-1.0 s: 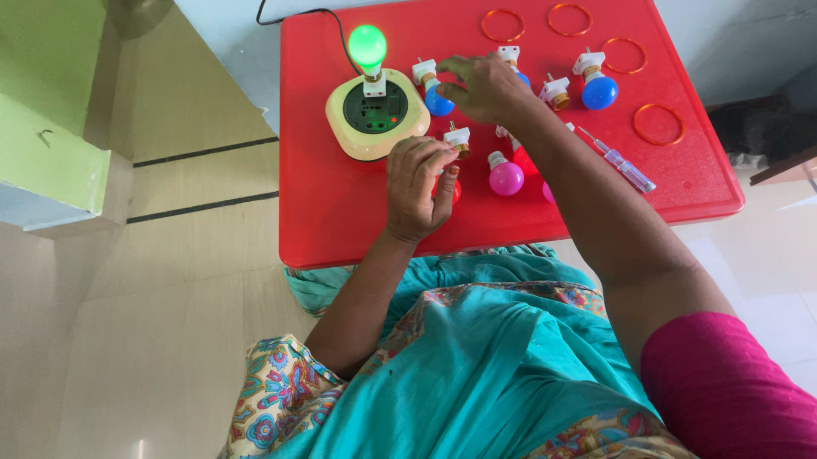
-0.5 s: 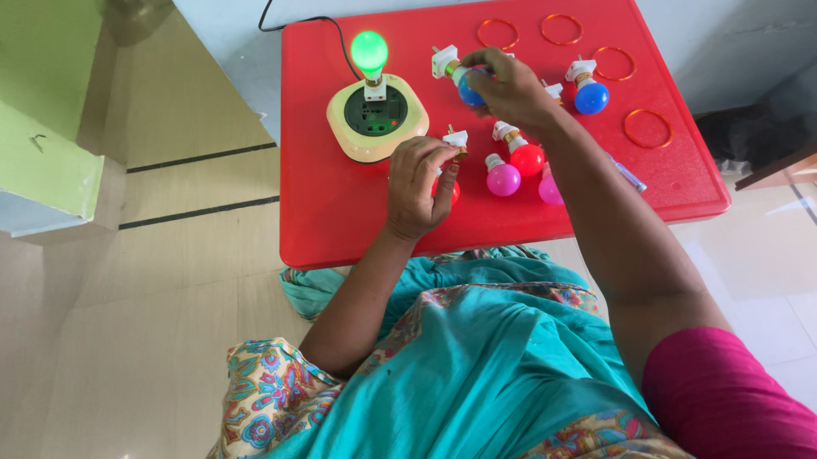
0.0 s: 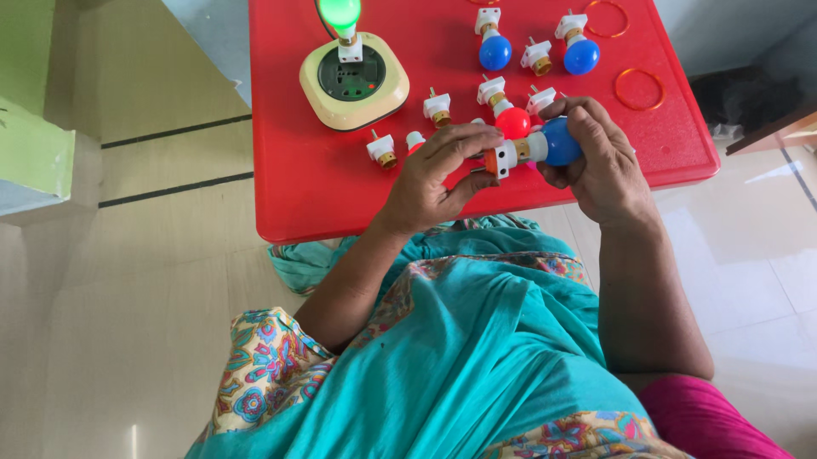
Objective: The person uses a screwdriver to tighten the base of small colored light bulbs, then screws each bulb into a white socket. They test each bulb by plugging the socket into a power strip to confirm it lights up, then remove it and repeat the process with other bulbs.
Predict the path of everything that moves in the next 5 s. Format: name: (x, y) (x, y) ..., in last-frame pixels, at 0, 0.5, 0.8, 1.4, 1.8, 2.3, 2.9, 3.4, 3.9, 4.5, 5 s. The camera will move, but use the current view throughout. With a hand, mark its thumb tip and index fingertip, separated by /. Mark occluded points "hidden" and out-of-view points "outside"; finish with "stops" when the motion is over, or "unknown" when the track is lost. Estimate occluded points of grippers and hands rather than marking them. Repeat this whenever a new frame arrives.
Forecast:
blue light bulb: (557, 142) (551, 150) (552, 152) (567, 148) (537, 172) (485, 180) (468, 68) (455, 84) (461, 88) stops
white plug-in bulb socket: (509, 156) (504, 158) (496, 158) (493, 155) (484, 180) (455, 184) stops
blue light bulb: (494, 51) (494, 51) (494, 51) (494, 51) (494, 51) (494, 51) (494, 51) (494, 51) (494, 51) (525, 52) (540, 154)
white plug-in bulb socket: (488, 22) (488, 22) (488, 22) (488, 22) (488, 22) (488, 22) (488, 22) (488, 22) (488, 22) (483, 34) (483, 160)
left hand: (499, 184)/(500, 136) (504, 185)/(502, 131) (500, 182)/(498, 131) (484, 175)/(493, 130) (482, 203)/(495, 152) (419, 161)/(429, 116) (429, 163)/(441, 127) (425, 162)/(435, 122) (430, 160)/(437, 122) (434, 159)/(434, 122) (488, 183)/(480, 131)
right hand: (583, 111)/(551, 114) (559, 118)/(543, 127) (552, 130)/(541, 131) (562, 146)/(548, 133) (493, 187)/(503, 163) (450, 200)/(471, 191) (477, 82)/(456, 59) (462, 100)/(446, 75) (494, 16)/(512, 13) (537, 36)/(518, 33) (534, 171)/(527, 144)

